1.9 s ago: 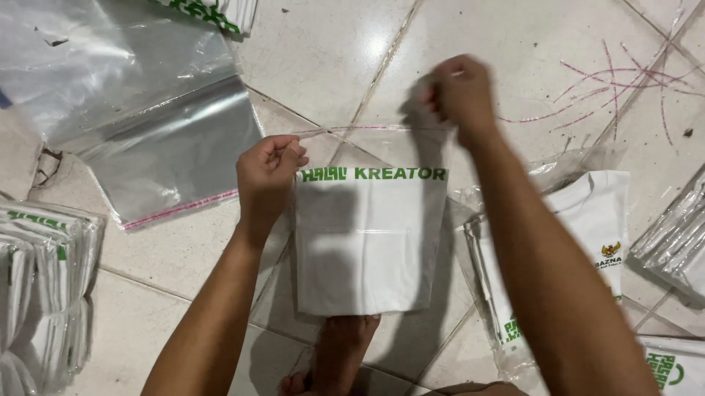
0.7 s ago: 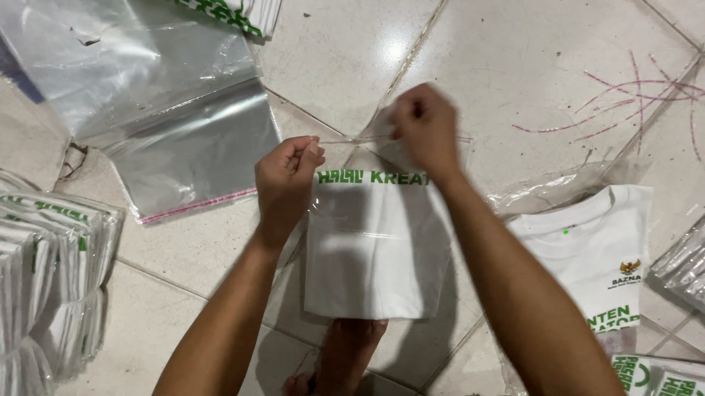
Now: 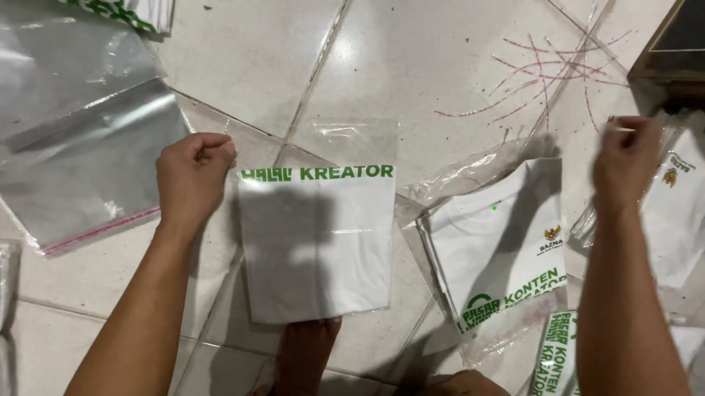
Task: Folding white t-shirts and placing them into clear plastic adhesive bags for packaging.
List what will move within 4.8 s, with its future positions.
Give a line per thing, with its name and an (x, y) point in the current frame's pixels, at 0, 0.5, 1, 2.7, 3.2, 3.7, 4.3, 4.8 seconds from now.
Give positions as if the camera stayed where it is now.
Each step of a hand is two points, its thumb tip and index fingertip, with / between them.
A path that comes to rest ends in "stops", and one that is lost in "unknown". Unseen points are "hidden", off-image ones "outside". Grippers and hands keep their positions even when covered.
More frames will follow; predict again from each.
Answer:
white t-shirt in clear bag: (317, 239) (321, 235) (324, 231) (375, 271) outside (642, 370) stops
folded white t-shirt with green sticker: (498, 242) (498, 242) (498, 242) (498, 242) (498, 242) (498, 242) (505, 243) (520, 280)
left hand: (230, 146)/(232, 144) (237, 149)/(235, 139) (239, 156)/(240, 147) (281, 287)/(248, 244) (424, 312)/(442, 280) (444, 288)/(459, 256) (451, 285)/(462, 246) (475, 279)/(474, 280)
right hand: (600, 126)/(606, 127) (392, 144)/(394, 143) (391, 156)/(388, 144) (488, 390)/(476, 365) outside (475, 337)/(488, 329) (488, 313)/(485, 318) (512, 370)/(509, 356)

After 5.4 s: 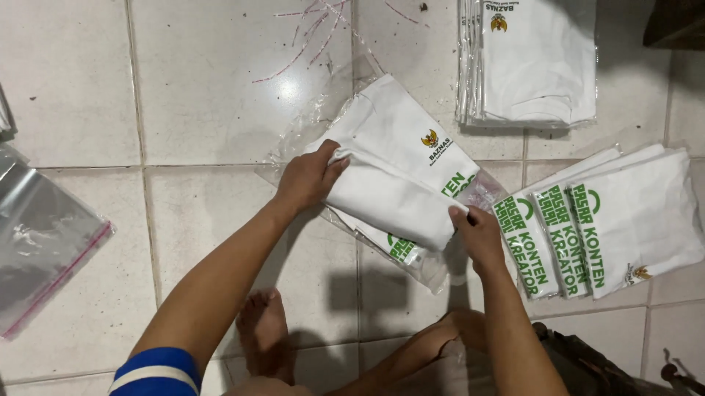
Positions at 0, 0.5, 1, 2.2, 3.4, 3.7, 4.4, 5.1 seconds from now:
folded white t-shirt with green sticker: (394, 196) (387, 189) (379, 225) (363, 266) (358, 289) (372, 304) (344, 309) (290, 321)
clear adhesive plastic bag: hidden hidden outside outside (141, 233) (183, 218) (199, 199) (167, 203)
thin pink adhesive liner strip: hidden hidden hidden (0, 304) (214, 272) (255, 266) (266, 256) hidden
left hand: (346, 162)/(339, 156) (341, 157)/(330, 138) (102, 274)/(89, 262) (8, 273)/(15, 281) (185, 255)/(190, 256) (240, 265)/(237, 232) (245, 276)/(231, 272) (190, 277)/(196, 270)
right hand: (454, 209)/(454, 222) (372, 192)/(389, 171) (356, 225)/(373, 192) (352, 291)/(368, 264) (343, 295)/(359, 266) (357, 303)/(370, 276) (339, 308)/(351, 276) (286, 323)/(294, 292)

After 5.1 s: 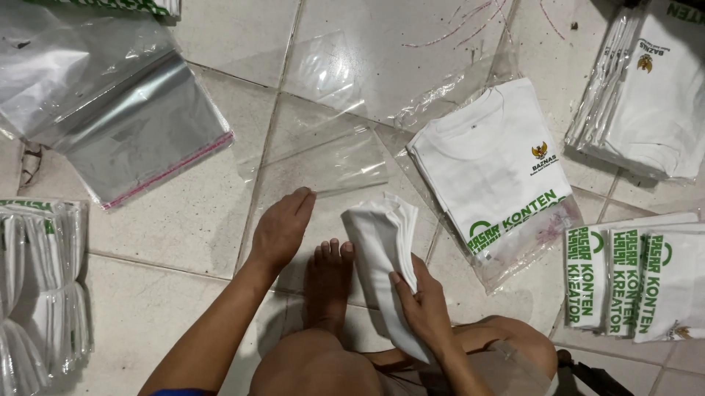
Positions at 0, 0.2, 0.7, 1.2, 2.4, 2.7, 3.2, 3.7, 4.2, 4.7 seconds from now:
folded white t-shirt with green sticker: (391, 275) (362, 264) (354, 261) (345, 251) (354, 187) (375, 175) (373, 177) (335, 183) (333, 176) (324, 181)
clear adhesive plastic bag: (314, 132) (314, 129) (320, 132) (327, 146) (328, 171) (329, 168) (337, 164) (315, 164) (299, 140) (303, 149)
left hand: (306, 208)/(312, 203) (294, 209)/(313, 186) (317, 238)/(339, 225) (303, 204)/(285, 195) (304, 228)/(305, 232) (308, 227)/(283, 214) (345, 236)/(350, 248) (328, 256)/(331, 262) (334, 231)/(328, 248) (326, 232)/(316, 225)
right hand: (395, 274)/(396, 250) (379, 275)/(375, 245) (357, 246)/(356, 220) (358, 240)/(353, 224) (386, 229)/(388, 244) (410, 220)/(419, 233) (391, 231)/(403, 217) (313, 255)/(308, 219) (276, 192)/(272, 167) (272, 197)/(259, 163)

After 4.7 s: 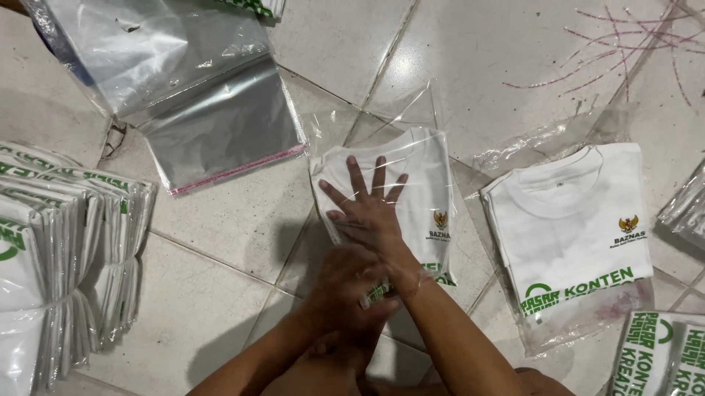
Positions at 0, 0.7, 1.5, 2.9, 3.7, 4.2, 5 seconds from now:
folded white t-shirt with green sticker: (386, 215) (387, 214) (376, 210) (382, 221) (409, 212) (392, 248) (385, 211)
clear adhesive plastic bag: (380, 189) (380, 193) (374, 191) (381, 202) (407, 225) (394, 236) (386, 198)
thin pink adhesive liner strip: hidden hidden hidden hidden (394, 315) (394, 218) (393, 108)
left hand: (388, 283)/(378, 272) (328, 164)/(310, 158) (335, 239)/(324, 241) (319, 239)/(323, 241) (309, 235)/(309, 221) (298, 178)/(293, 168) (319, 131)/(321, 133)
right hand: (330, 220)/(324, 183) (454, 245)/(471, 232) (436, 266)/(448, 257) (453, 255)/(446, 267) (510, 262)/(503, 279) (515, 196)/(502, 189) (462, 118)/(464, 119)

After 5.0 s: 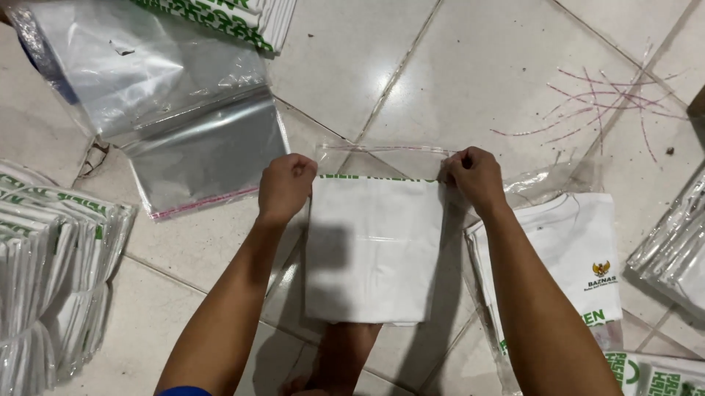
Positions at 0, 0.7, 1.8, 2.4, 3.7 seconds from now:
left hand: (312, 166)/(314, 168) (319, 154)/(322, 149) (319, 157)/(319, 150) (316, 158)/(317, 152) (292, 220)/(308, 182)
right hand: (452, 162)/(453, 163) (326, 151)/(329, 151) (694, 194)/(699, 186) (447, 166)/(447, 166) (438, 204)/(428, 188)

